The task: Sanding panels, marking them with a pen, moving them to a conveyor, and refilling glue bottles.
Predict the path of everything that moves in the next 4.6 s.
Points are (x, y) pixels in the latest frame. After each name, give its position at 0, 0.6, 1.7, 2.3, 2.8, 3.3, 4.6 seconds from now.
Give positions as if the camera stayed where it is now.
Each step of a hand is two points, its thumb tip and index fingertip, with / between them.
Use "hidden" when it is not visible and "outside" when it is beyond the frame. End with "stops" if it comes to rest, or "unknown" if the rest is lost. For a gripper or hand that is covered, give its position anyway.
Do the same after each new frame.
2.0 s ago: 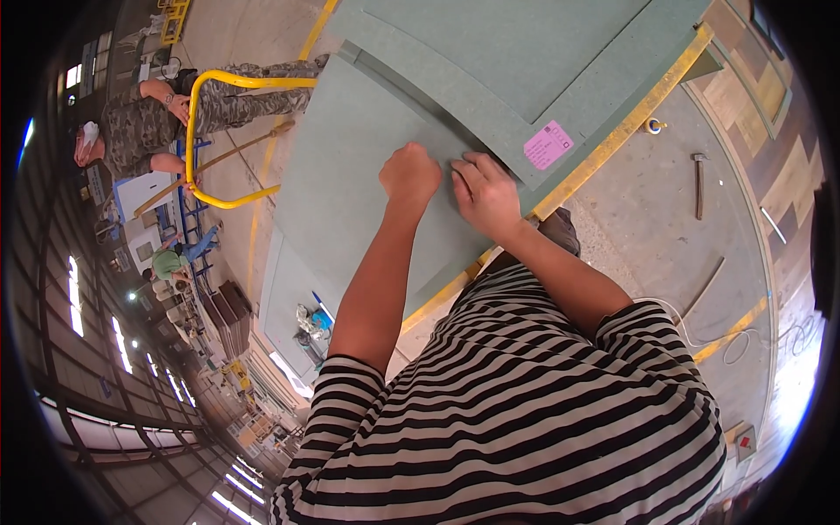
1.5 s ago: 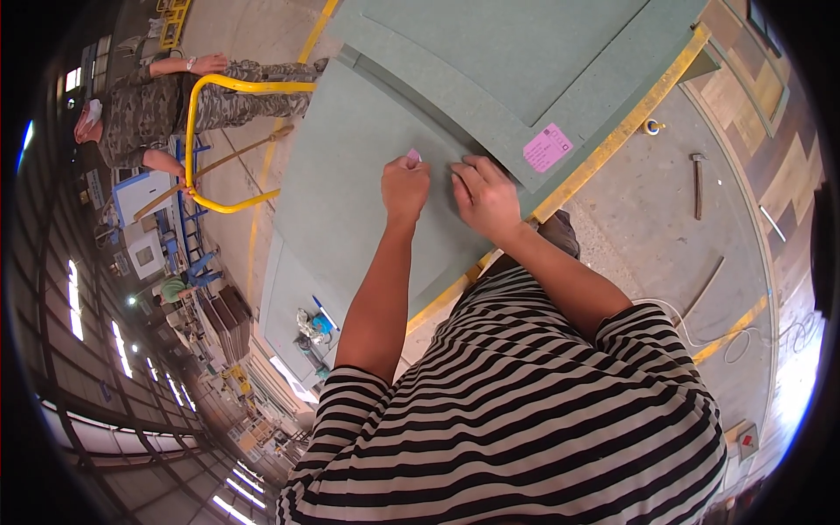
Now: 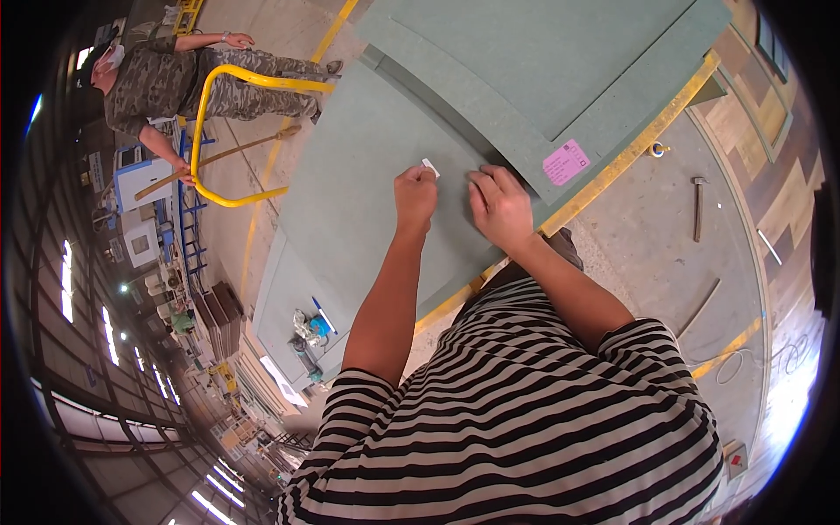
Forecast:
left hand: (430, 170)/(436, 181) (429, 173)/(436, 178) (428, 333)/(431, 334) (506, 297)/(505, 301) (604, 229)/(599, 239) (731, 115)/(726, 111) outside

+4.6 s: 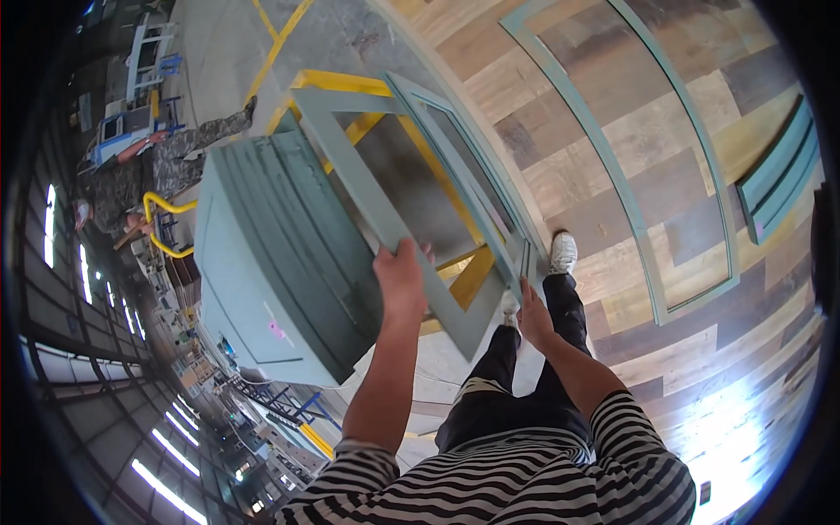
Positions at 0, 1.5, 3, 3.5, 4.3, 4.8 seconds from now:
green rectangular panel frame with pink label: (400, 210) (177, 434) (209, 409) (211, 415) (200, 422) (211, 424)
left hand: (411, 240)/(412, 234) (234, 470)/(229, 458) (231, 413)/(236, 413) (234, 422)/(235, 419) (187, 443)/(180, 441) (230, 457)/(228, 455)
right hand: (523, 312)/(528, 278) (215, 503)/(207, 467) (186, 413)/(188, 404) (183, 408)/(185, 402) (210, 400)/(214, 384) (228, 390)/(233, 386)

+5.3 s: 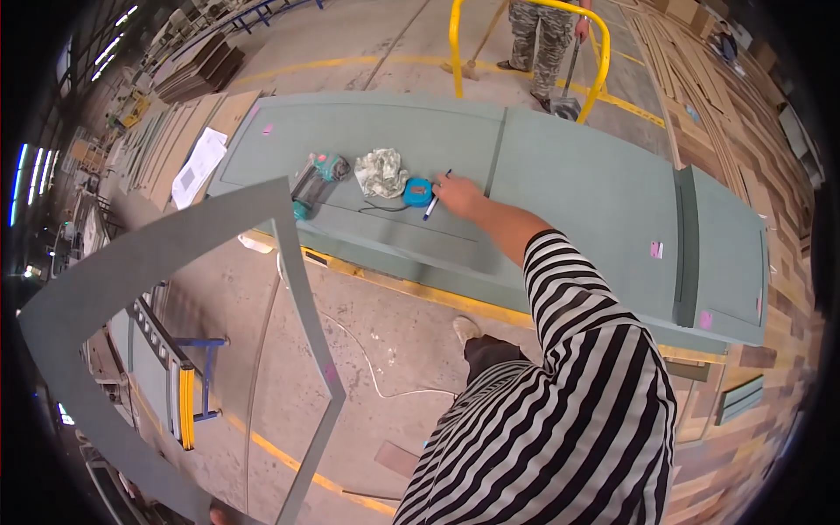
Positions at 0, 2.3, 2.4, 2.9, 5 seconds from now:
green rectangular panel frame with pink label: (190, 354) (760, 342) (761, 342) (729, 317) (700, 290)
white marker pen with blue cap: (436, 196) (691, 438) (696, 426) (716, 356) (722, 355)
left hand: (210, 506)/(217, 514) (770, 324)/(775, 307) (771, 323)/(775, 306) (761, 323)/(776, 306) unknown
right hand: (446, 194)/(443, 189) (692, 431)/(688, 429) (695, 417)/(693, 416) (709, 352)/(713, 346) (723, 348)/(727, 343)

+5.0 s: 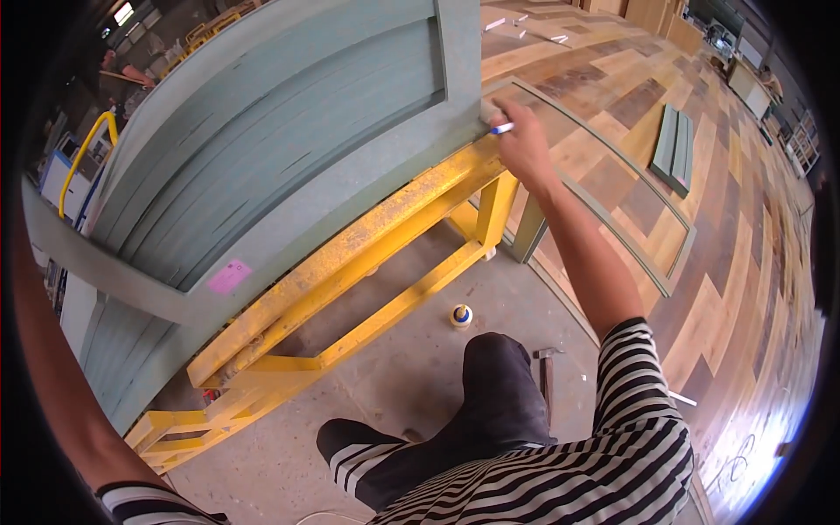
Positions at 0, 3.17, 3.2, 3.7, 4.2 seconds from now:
green rectangular panel frame with pink label: (269, 151) hidden hidden hidden (189, 137)
white marker pen with blue cap: (501, 129) (271, 292) (271, 292) (274, 288) (280, 298)
right hand: (491, 122)/(494, 108) (256, 296)/(244, 295) (256, 296)/(244, 295) (259, 295)/(246, 293) (260, 306)/(251, 300)

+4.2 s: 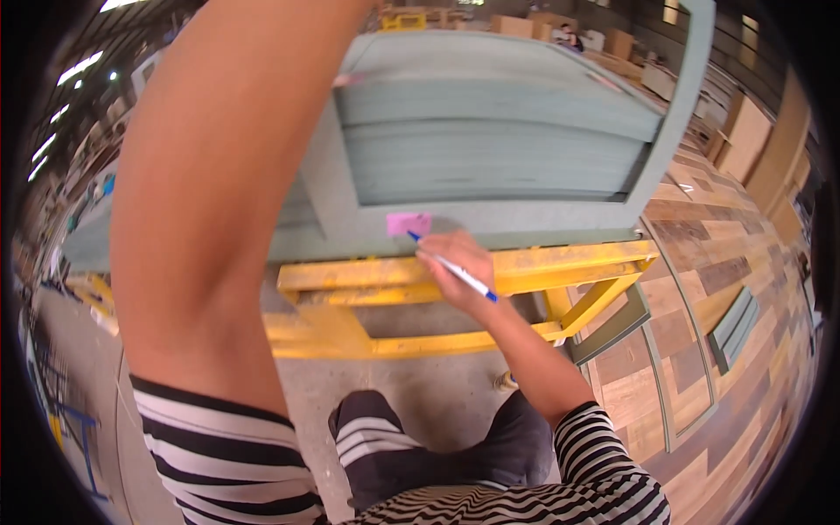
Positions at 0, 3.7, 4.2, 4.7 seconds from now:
green rectangular panel frame with pink label: (499, 105) hidden hidden (111, 87)
white marker pen with blue cap: (453, 266) (668, 33) outside hidden
right hand: (428, 261)/(426, 251) (649, 22)/(641, 40) outside outside

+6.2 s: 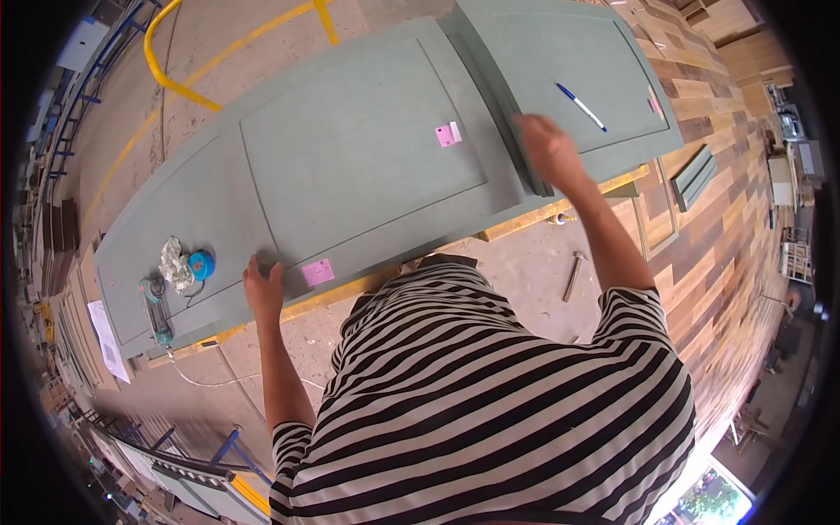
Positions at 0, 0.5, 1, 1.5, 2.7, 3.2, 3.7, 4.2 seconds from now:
green rectangular panel frame with pink label: (361, 155) (348, 159) (342, 151) (350, 148) (349, 152) (345, 150) (354, 144) (336, 159)
left hand: (278, 266)/(253, 256) (272, 270)/(254, 256) (287, 283)/(264, 264) (302, 291)/(272, 264) (310, 282)/(281, 258) (307, 281)/(278, 265) (387, 354)/(386, 349) (369, 345)/(367, 338)
right hand: (534, 134)/(522, 117) (511, 212)/(503, 165) (507, 211)/(498, 167) (501, 213)/(498, 174) (484, 153)/(511, 132) (485, 152)/(505, 128) (487, 147)/(500, 133) (444, 200)/(437, 185)

